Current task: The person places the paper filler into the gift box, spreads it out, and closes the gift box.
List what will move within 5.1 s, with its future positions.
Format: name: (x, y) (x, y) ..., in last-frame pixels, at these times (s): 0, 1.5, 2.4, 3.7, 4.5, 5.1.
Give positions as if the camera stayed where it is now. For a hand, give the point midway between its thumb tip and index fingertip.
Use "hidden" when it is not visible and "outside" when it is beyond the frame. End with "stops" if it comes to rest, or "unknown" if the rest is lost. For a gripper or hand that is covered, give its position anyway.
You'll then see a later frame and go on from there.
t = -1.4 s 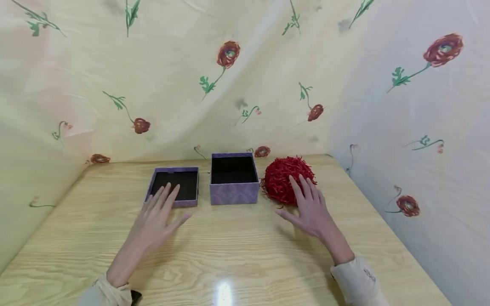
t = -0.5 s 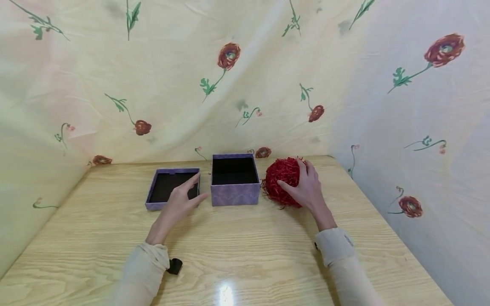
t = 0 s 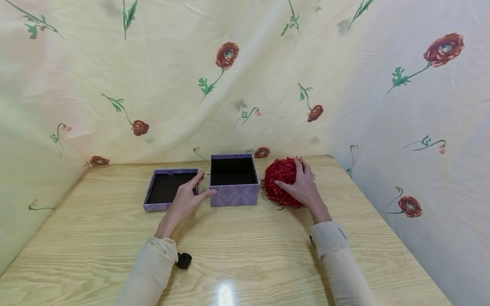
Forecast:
red shredded paper filler: (287, 181) (286, 183) (289, 182) (282, 168) (262, 165) (248, 167)
right hand: (294, 170) (297, 176) (301, 173) (297, 160) (276, 157) (259, 160)

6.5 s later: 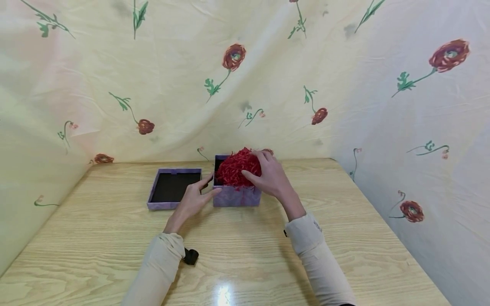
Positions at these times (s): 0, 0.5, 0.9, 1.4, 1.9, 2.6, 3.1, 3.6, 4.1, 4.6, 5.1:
right hand: (254, 162) (249, 167) (243, 167) (241, 170) (240, 172) (238, 172) (240, 172) (239, 181) (239, 176) stops

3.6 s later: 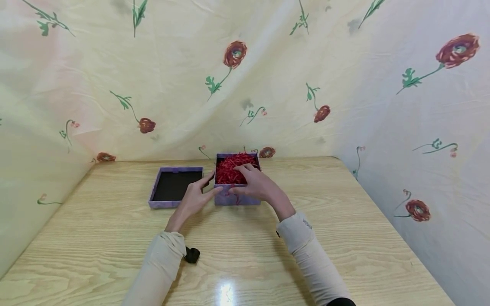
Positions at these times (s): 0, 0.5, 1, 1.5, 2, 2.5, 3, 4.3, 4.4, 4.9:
right hand: (240, 179) (240, 175) (239, 173) (240, 174) (241, 174) (240, 173) (240, 173) (238, 169) (237, 169) (239, 163)

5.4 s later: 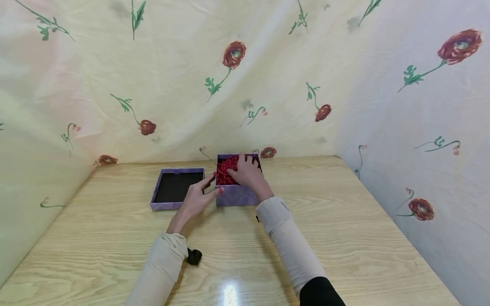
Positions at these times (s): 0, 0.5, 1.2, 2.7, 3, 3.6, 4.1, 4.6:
right hand: (243, 162) (242, 164) (232, 172) (236, 171) (235, 169) (232, 172) (235, 177) (239, 168)

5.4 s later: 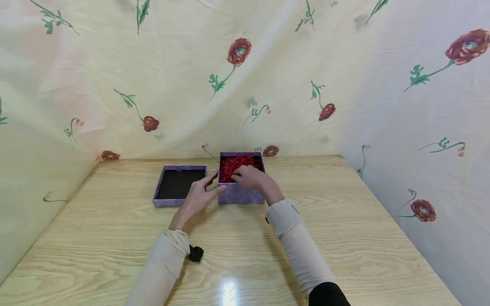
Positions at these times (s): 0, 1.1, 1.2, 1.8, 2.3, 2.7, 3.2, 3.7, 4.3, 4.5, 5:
left hand: (229, 177) (223, 177) (219, 177) (187, 180) (177, 184) (175, 186) (171, 188) (168, 192) (168, 193) stops
right hand: (239, 177) (239, 170) (238, 170) (218, 180) (210, 184) (210, 189) (208, 193) (205, 194) (207, 193) (205, 195) (203, 191)

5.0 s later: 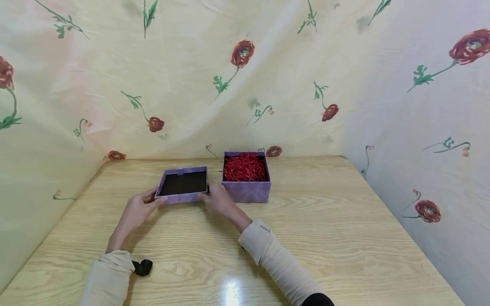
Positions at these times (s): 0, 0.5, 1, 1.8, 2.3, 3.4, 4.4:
purple gift box lid with black lining: (183, 184) (178, 179) (180, 174) (198, 160) (215, 153) (240, 146) (246, 140)
left hand: (169, 191) (164, 187) (166, 183) (183, 169) (201, 162) (228, 154) (231, 153)
right hand: (207, 190) (205, 184) (208, 179) (227, 167) (241, 162) (268, 155) (278, 145)

